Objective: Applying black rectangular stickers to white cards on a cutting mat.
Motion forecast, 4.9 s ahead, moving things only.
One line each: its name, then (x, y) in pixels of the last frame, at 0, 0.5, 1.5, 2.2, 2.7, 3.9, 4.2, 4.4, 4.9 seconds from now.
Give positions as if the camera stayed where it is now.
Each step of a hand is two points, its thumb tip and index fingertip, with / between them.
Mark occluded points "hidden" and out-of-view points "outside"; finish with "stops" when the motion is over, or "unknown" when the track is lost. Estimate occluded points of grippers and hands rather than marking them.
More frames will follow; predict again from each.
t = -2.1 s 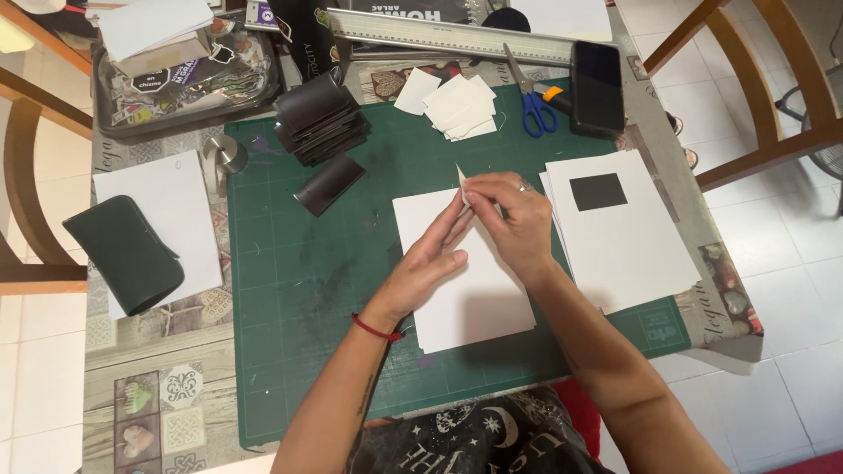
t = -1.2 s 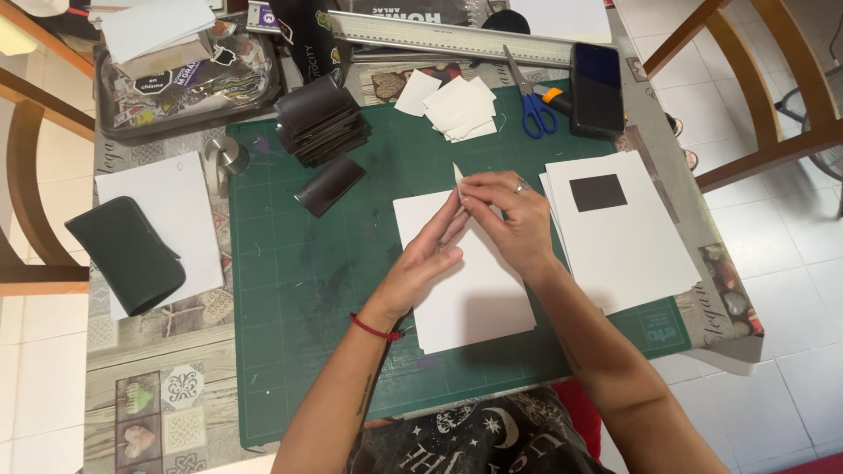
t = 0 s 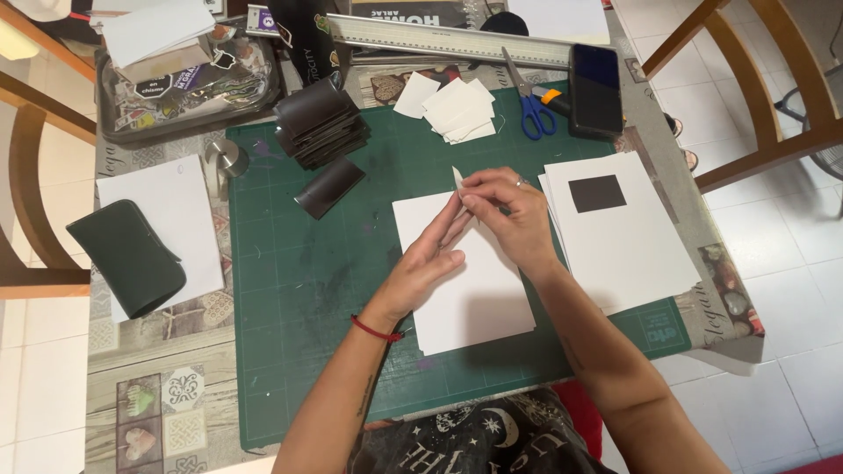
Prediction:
black rectangular sticker: (458, 188) (457, 188) (436, 202) (439, 201) (407, 184) (450, 227) (446, 227) stops
white backing paper: (458, 182) (457, 181) (440, 196) (444, 201) (463, 109) stops
left hand: (465, 254)/(458, 193) (459, 244)/(456, 193) (429, 218)/(432, 211) (434, 220)/(434, 216) (378, 199)/(381, 200) (421, 235)/(422, 239) (419, 228)/(414, 243) (418, 221)/(414, 238) (419, 223)/(412, 235)
right hand: (464, 199)/(462, 193) (466, 196)/(460, 188) (441, 217)/(439, 205) (448, 210)/(448, 207) (490, 107)/(488, 116) (474, 215)/(472, 228) (470, 210)/(476, 217) stops

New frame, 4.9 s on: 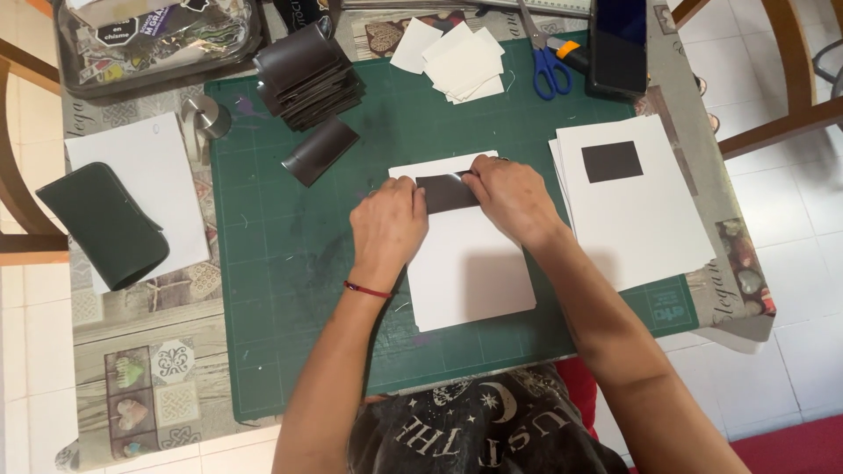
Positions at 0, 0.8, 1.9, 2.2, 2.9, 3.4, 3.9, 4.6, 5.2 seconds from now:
black rectangular sticker: (448, 192) (446, 192) (446, 192) (446, 193) (443, 193) (440, 194) (445, 191) (456, 188) (622, 132)
white card: (461, 238) (461, 238) (461, 238) (461, 238) (461, 238) (461, 238) (461, 238) (468, 239) (622, 193)
left hand: (419, 193)/(411, 206) (418, 192)/(410, 205) (419, 192)/(410, 205) (419, 193)/(410, 203) (418, 196)/(406, 202) (431, 202)/(432, 182) (429, 212)/(411, 167) (426, 205)/(400, 170) (413, 213)/(393, 168)
right hand: (469, 176)/(478, 184) (468, 176)/(478, 182) (467, 179)/(478, 183) (468, 180)/(478, 183) (465, 182)/(480, 183) (452, 197)/(445, 183) (464, 197)/(482, 157) (501, 184)/(517, 205) (665, 132)/(660, 160)

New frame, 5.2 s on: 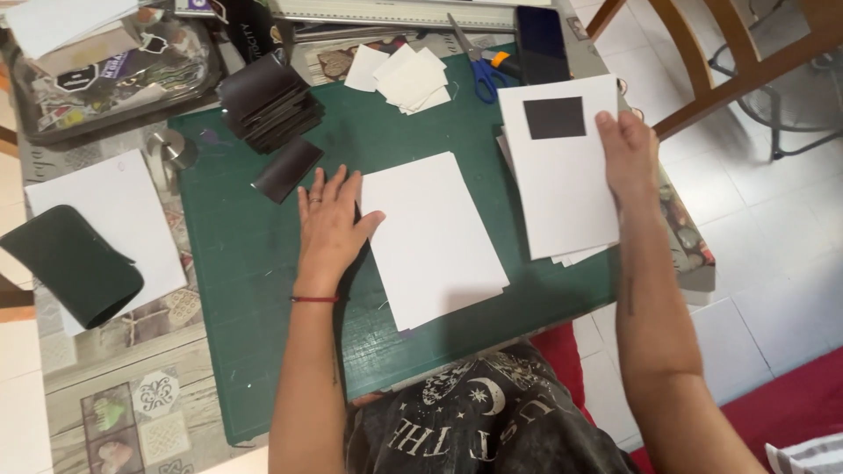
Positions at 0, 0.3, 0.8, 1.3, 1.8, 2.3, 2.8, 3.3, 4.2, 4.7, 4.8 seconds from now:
black rectangular sticker: (555, 117) (558, 148) (556, 149) stops
black rectangular sticker: (287, 170) (287, 170) (287, 170) (287, 170) (287, 170) (287, 170) (287, 170) (287, 170) (293, 163) (291, 165) (318, 166)
white card: (564, 169) (575, 186) (571, 188) (569, 188) (577, 187) stops
white backing paper: hidden hidden hidden hidden hidden hidden hidden hidden hidden (310, 157) (333, 163)
left hand: (382, 213)/(358, 176) (387, 218)/(360, 181) (493, 177)/(479, 160) (541, 155)/(502, 138) (475, 302)/(507, 257) (455, 296)/(494, 250) (450, 242)/(421, 191) (361, 164)/(337, 149) (323, 184)/(307, 160) (293, 170)/(299, 158) (315, 174)/(320, 157)
right hand: (590, 113)/(592, 139) (590, 136)/(609, 145) (590, 140)/(605, 125) (588, 132)/(606, 108) (437, 164)/(428, 149) (408, 163)/(410, 162) (466, 119)/(451, 112) (475, 130)/(454, 119) (437, 139)/(419, 127) (413, 163)/(404, 157) (409, 168)/(403, 147)

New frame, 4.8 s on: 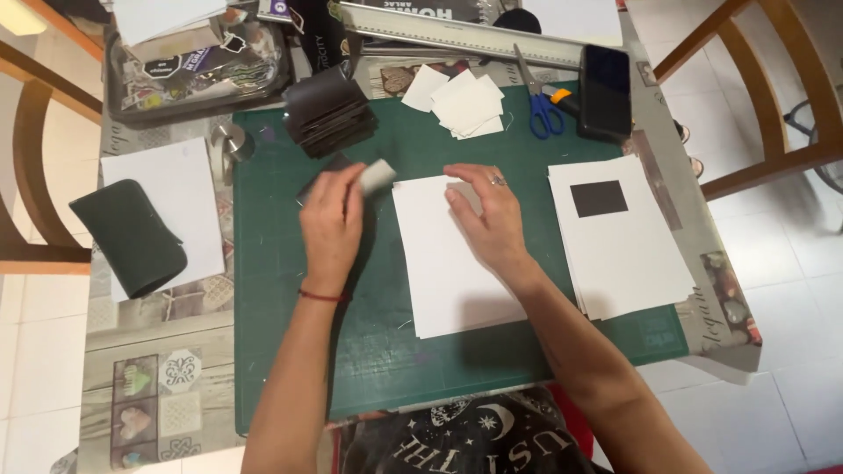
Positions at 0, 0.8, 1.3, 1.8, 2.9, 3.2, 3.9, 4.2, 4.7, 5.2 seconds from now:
black rectangular sticker: (361, 178) (443, 176) (439, 182) (443, 181) (442, 184) (439, 184) (409, 174) (404, 172) (462, 166) (497, 138)
white backing paper: (375, 176) (444, 178) (441, 180) (445, 182) (444, 184) (443, 184) (465, 112) (467, 103) stops
left hand: (357, 184)/(364, 169) (414, 202)/(418, 190) (433, 211)/(438, 189) (454, 230)/(445, 190) (448, 227)/(442, 186) (445, 223)/(442, 190) (384, 192)/(388, 193) (380, 189)/(384, 189) (394, 188)/(404, 186) (386, 188)/(388, 176)
right hand: (449, 192)/(447, 171) (458, 179)/(457, 169) (441, 199)/(440, 187) (448, 194)/(448, 191) (453, 191)/(447, 185) (449, 196)/(448, 192) (494, 105)/(494, 105) (498, 105)/(496, 78) (502, 166)/(502, 158) (513, 156)/(511, 156)

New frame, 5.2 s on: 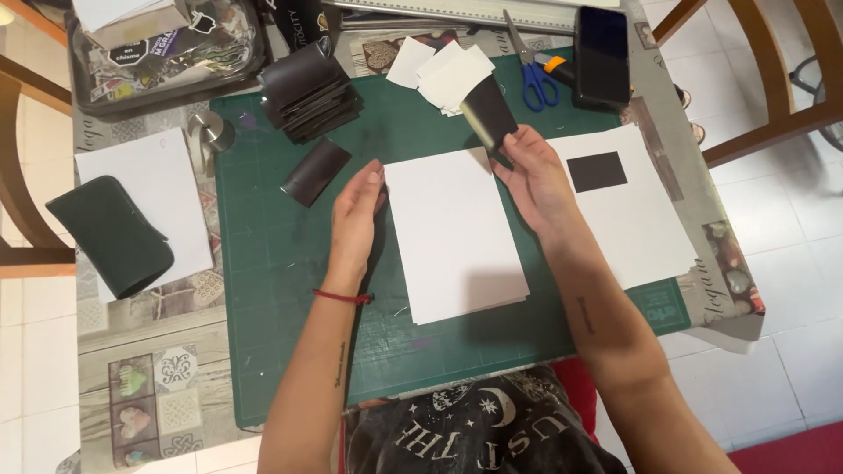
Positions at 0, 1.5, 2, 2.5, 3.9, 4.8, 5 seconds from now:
black rectangular sticker: (489, 116) (473, 328) (476, 318) (473, 182) (442, 181) (437, 188) (437, 189)
left hand: (375, 175)/(377, 161) (430, 176)/(436, 150) (425, 183)/(434, 153) (413, 185)/(400, 155) (406, 219)/(387, 173) (406, 191)/(402, 207) (407, 192)/(400, 207)
right hand: (506, 134)/(505, 134) (490, 320)/(484, 323) (496, 307)/(488, 315) (506, 185)/(499, 174) (474, 171)/(472, 180) (461, 177)/(470, 182) (460, 178)/(468, 182)

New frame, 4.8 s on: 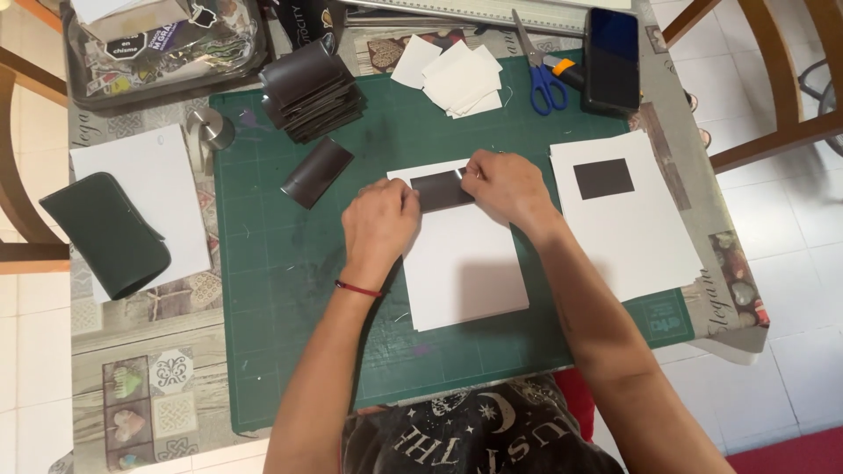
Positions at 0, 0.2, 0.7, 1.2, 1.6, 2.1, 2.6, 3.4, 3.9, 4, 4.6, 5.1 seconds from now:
black rectangular sticker: (441, 191) (440, 191) (441, 191) (440, 192) (440, 193) (440, 192) (440, 193) (440, 195) (442, 195) (442, 195) (572, 142) (611, 170)
white card: (457, 242) (457, 242) (457, 242) (457, 242) (457, 242) (457, 242) (457, 242) (457, 242) (457, 242) (457, 242) (578, 202) (623, 215)
left hand: (410, 193)/(405, 209) (410, 194)/(403, 209) (411, 196)/(402, 209) (412, 197)/(403, 209) (413, 196)/(403, 208) (415, 197)/(404, 205) (418, 198)/(404, 204) (424, 213)/(427, 183) (411, 195)/(396, 163) (394, 188)/(389, 160) (335, 180)/(303, 157) (330, 187)/(303, 162)
right hand: (466, 180)/(475, 185) (464, 180)/(473, 184) (466, 181)/(473, 187) (465, 183)/(473, 187) (463, 184)/(473, 188) (463, 186)/(474, 188) (463, 183)/(475, 187) (455, 200)/(448, 176) (471, 205)/(514, 176) (479, 220)/(520, 204) (629, 173)/(624, 177) (659, 182)/(678, 189)

